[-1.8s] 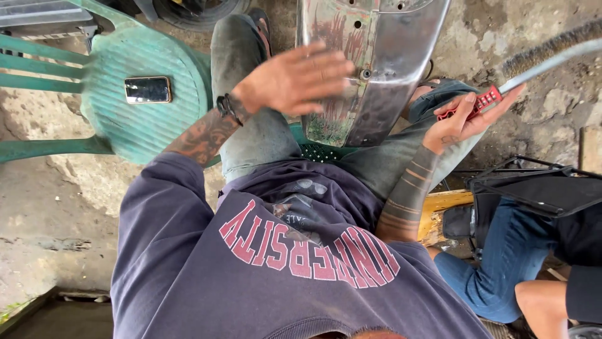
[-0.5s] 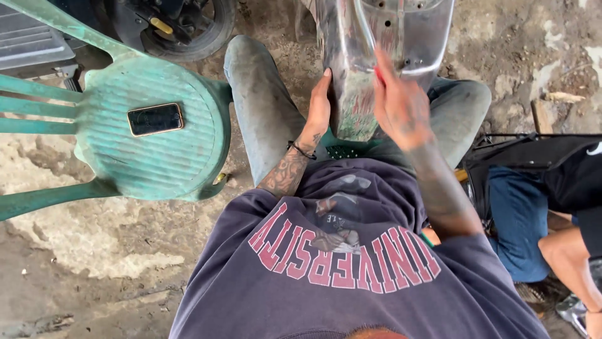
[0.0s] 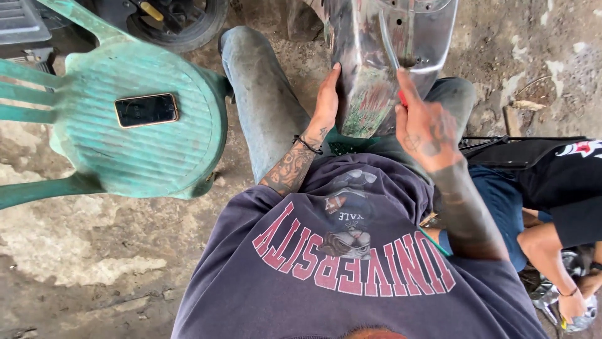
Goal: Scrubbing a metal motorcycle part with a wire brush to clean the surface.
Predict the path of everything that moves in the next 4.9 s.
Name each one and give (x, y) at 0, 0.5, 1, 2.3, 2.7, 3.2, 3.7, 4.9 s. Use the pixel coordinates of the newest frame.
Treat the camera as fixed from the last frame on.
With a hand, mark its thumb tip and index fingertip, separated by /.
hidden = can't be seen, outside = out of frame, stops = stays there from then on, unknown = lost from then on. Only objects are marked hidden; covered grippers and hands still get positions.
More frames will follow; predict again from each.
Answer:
wire brush with red handle: (392, 58) (393, 43) (386, 22) outside (396, 43) (393, 48) outside outside
right hand: (399, 101)/(404, 66) (392, 87)/(399, 48) (380, 35)/outside (379, 32)/outside (397, 99)/(407, 58) (394, 112)/(400, 59) (378, 55)/outside (373, 41)/outside

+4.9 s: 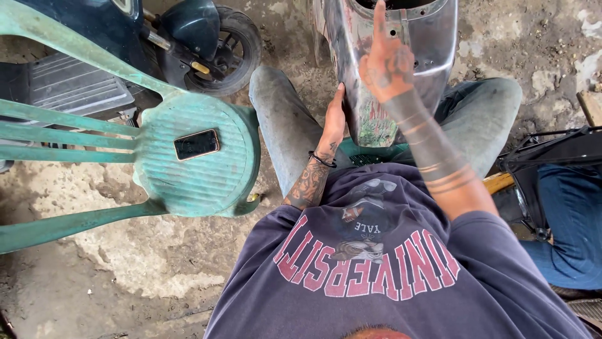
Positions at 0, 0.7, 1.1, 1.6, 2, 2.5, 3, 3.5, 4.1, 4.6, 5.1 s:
wire brush with red handle: (380, 3) (377, 1) (382, 38) (391, 55) outside (378, 6) (389, 45) (390, 54) (387, 54) (383, 17) (378, 21)
left hand: (341, 86)/(348, 86) (342, 85)/(345, 86) (348, 85)/(360, 83) stops
right hand: (370, 59)/(390, 5) (372, 58)/(387, 3) (381, 91)/(393, 48) (393, 110)/(401, 61) (371, 58)/(385, 4) (377, 65)/(388, 15) (388, 97)/(400, 53) (390, 109)/(398, 60) (387, 106)/(397, 58) (380, 71)/(396, 22) (375, 50)/outside

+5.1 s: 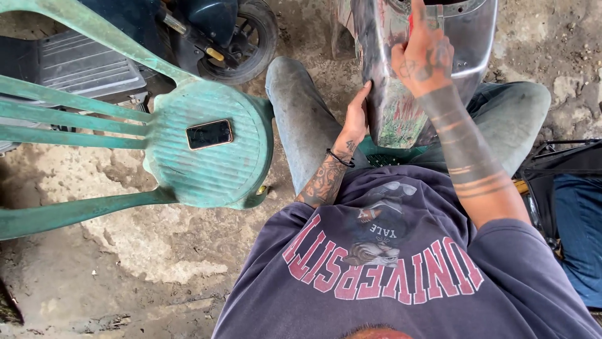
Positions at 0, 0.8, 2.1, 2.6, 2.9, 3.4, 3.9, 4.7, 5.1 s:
wire brush with red handle: (411, 19) (410, 30) (425, 41) (415, 6) (419, 30) (427, 44) (416, 6) (422, 54) (416, 10)
right hand: (404, 49)/outside (401, 87)/(422, 37) (416, 103)/(432, 52) (406, 74)/(428, 20) (410, 87)/(428, 38) (413, 103)/(433, 51) (403, 74)/(427, 17) (414, 108)/(431, 61) (409, 64)/(426, 12)

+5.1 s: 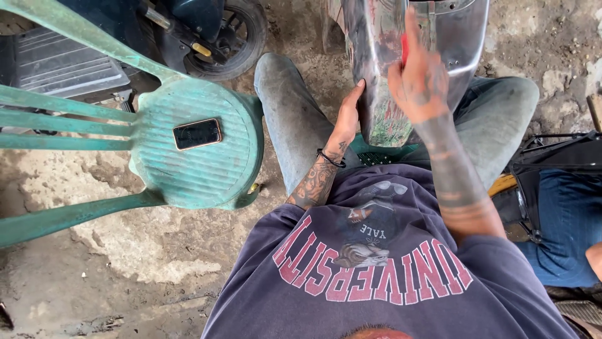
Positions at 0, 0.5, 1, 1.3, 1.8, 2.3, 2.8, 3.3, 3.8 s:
wire brush with red handle: (406, 9) outside (402, 13) (410, 40) (409, 14) (403, 23) (412, 21) (421, 53) (414, 50)
right hand: (399, 65)/(416, 12) (399, 52)/outside (394, 64)/(411, 16) (395, 89)/(418, 48) (397, 66)/(420, 21) (393, 41)/outside (395, 61)/(419, 18) (404, 102)/(429, 61) (400, 99)/(424, 57)

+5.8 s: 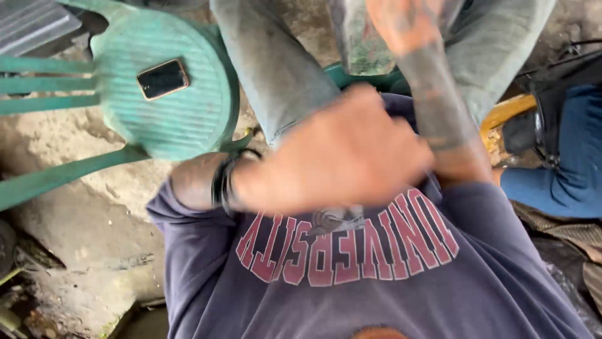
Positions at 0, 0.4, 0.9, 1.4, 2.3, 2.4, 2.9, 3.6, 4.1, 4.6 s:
left hand: (406, 140)/(388, 166) outside/(293, 0) outside outside/(321, 18) outside/(329, 19) outside/(321, 20) (342, 1)/(321, 22) outside/(322, 21) outside/(343, 5) outside/(340, 14)
right hand: (419, 6)/outside (392, 12)/outside outside outside (373, 5)/outside outside (373, 7)/outside outside (359, 19)/outside outside

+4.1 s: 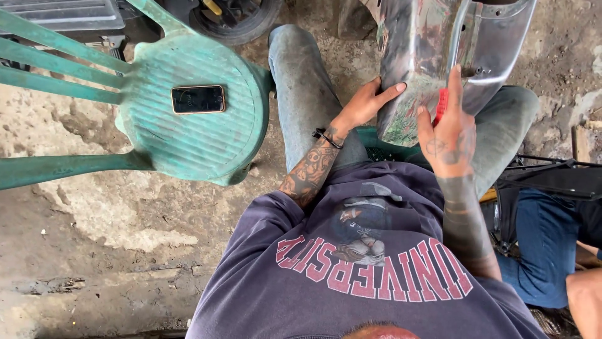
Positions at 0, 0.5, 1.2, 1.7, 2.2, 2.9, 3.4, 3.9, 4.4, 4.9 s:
wire brush with red handle: (452, 57) (451, 39) (456, 38) (453, 52) (452, 55) (452, 53) (451, 47) (449, 49) (440, 60) (453, 39)
left hand: (400, 86)/(391, 89) (402, 86)/(390, 96) (404, 86)/(387, 100) (401, 86)/(392, 96) (400, 90)/(398, 81) (400, 85)/(390, 73) (401, 86)/(400, 78) (401, 85)/(398, 75) (402, 85)/(402, 77) (402, 88)/(403, 79)
right hand: (422, 106)/(459, 63) (420, 86)/(459, 45) (426, 87)/(464, 45) (427, 96)/(463, 56) (423, 96)/(462, 59) (420, 98)/(461, 57) (418, 92)/(461, 51) (417, 91)/(461, 51) (415, 77)/(460, 34) (421, 89)/(461, 45)

